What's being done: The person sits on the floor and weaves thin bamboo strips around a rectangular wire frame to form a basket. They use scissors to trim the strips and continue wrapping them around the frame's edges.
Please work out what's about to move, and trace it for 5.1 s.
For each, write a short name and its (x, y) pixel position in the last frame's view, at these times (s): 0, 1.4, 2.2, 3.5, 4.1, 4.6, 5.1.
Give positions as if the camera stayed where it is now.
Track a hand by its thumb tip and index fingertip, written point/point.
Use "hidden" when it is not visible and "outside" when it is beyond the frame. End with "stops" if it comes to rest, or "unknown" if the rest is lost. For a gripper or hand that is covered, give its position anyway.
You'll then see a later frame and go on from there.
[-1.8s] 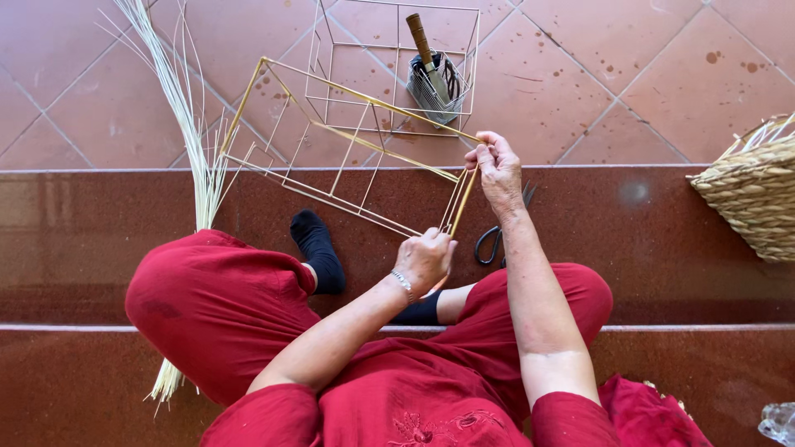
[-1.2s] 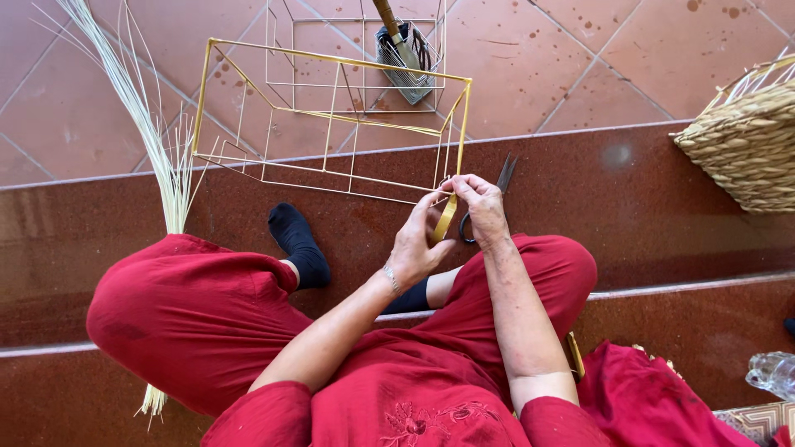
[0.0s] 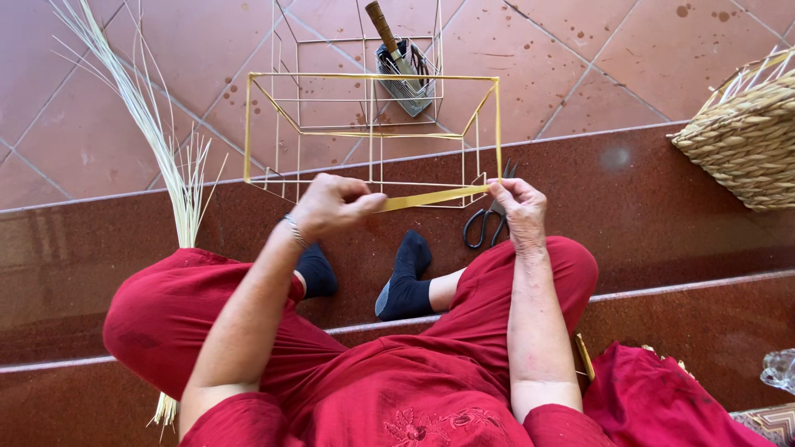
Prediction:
rectangular wire frame with yellow-taped edges: (375, 137) (381, 147) (380, 144) (384, 141) (395, 136) stops
roll of yellow tape: hidden (234, 213) (210, 205) hidden (273, 245) (277, 247) (281, 254)
left hand: (382, 200)/(370, 209) (262, 197)/(245, 193) (275, 213)/(278, 205) (292, 220)/(287, 216) (333, 242)/(327, 242) (326, 242)/(329, 238) (330, 245)/(329, 231)
right hand: (494, 185)/(493, 180) (503, 188)/(503, 181) (502, 179)/(519, 167) (490, 163)/(510, 163) (417, 187)/(421, 185) (387, 208)/(385, 206) (341, 230)/(330, 225)

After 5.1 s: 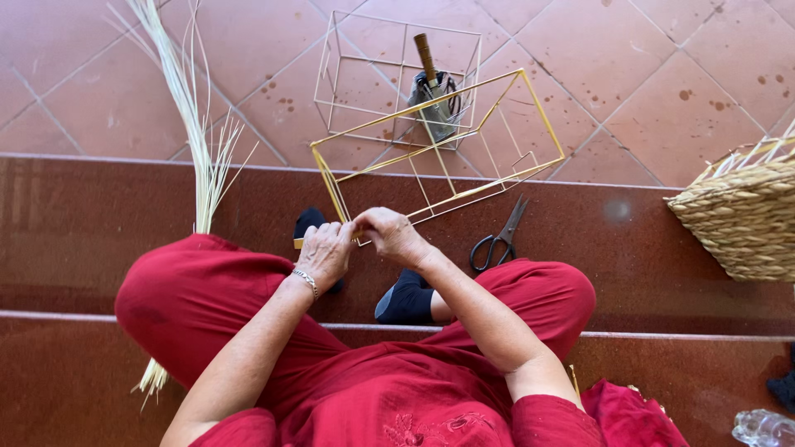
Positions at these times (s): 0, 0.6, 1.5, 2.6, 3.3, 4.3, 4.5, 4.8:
roll of yellow tape: (302, 243) (338, 250) (368, 211) (413, 228) (300, 208) (275, 195) (279, 202) (288, 212)
left hand: (351, 243)/(353, 229) (341, 237)/(335, 239) (346, 213)/(358, 231) (411, 214)/(408, 223) (331, 202)/(301, 198) (363, 215)/(349, 210) (354, 210)/(355, 202) (371, 229)/(367, 220)
right hand: (366, 230)/(357, 223) (352, 229)/(357, 229) (386, 166)/(389, 175) (515, 210)/(518, 193) (528, 216)/(533, 203) (495, 217)/(502, 216) (511, 210)/(511, 211) (553, 205)/(572, 191)

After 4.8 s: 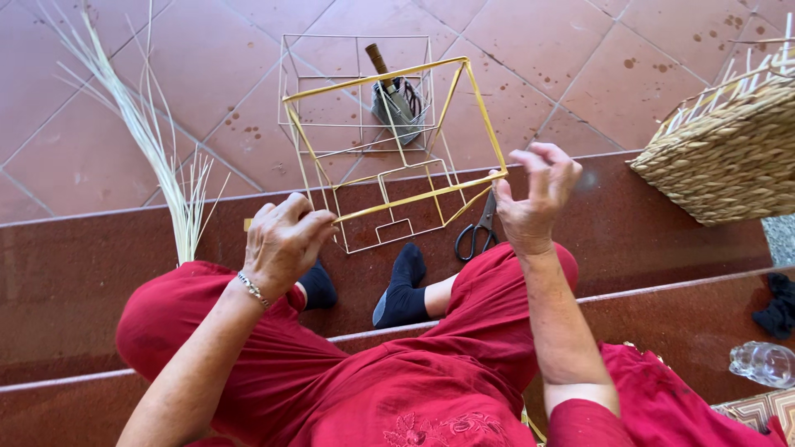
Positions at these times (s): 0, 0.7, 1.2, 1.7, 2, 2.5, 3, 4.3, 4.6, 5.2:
roll of yellow tape: (251, 225) (271, 236) (285, 244) (285, 245) (290, 246) (286, 245) (290, 249) (346, 285) (363, 258) (454, 199)
left hand: (336, 230)/(330, 222) (353, 244)/(345, 239) (367, 244)/(356, 243) (367, 243)/(358, 243) (371, 245)/(358, 250) (367, 242)/(353, 250) (365, 253)/(363, 246) (337, 276)/(338, 279) (360, 257)/(354, 277) (431, 198)/(442, 202)
right hand: (505, 181)/(518, 164) (501, 156)/(489, 153) (469, 174)/(467, 158) (446, 182)/(437, 179) (451, 187)/(437, 190) (415, 213)/(404, 193) (419, 210)/(398, 207) (349, 260)/(354, 254) (350, 231)/(356, 235) (519, 167)/(512, 170)

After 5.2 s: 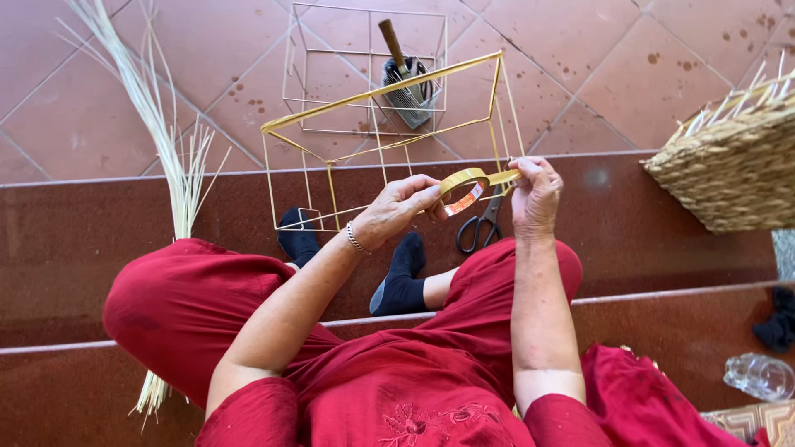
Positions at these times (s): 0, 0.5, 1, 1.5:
rectangular wire frame with yellow-taped edges: (391, 147) (397, 158) (405, 156) (404, 155)
roll of yellow tape: (461, 192) (437, 213) (303, 219) (267, 227)
left hand: (438, 190)/(448, 194) (431, 206)/(428, 214) (293, 204)/(293, 217) (291, 214)/(261, 214)
right hand: (531, 161)/(523, 163) (507, 187)/(508, 184) (511, 185)/(516, 180) (512, 186)/(516, 182)

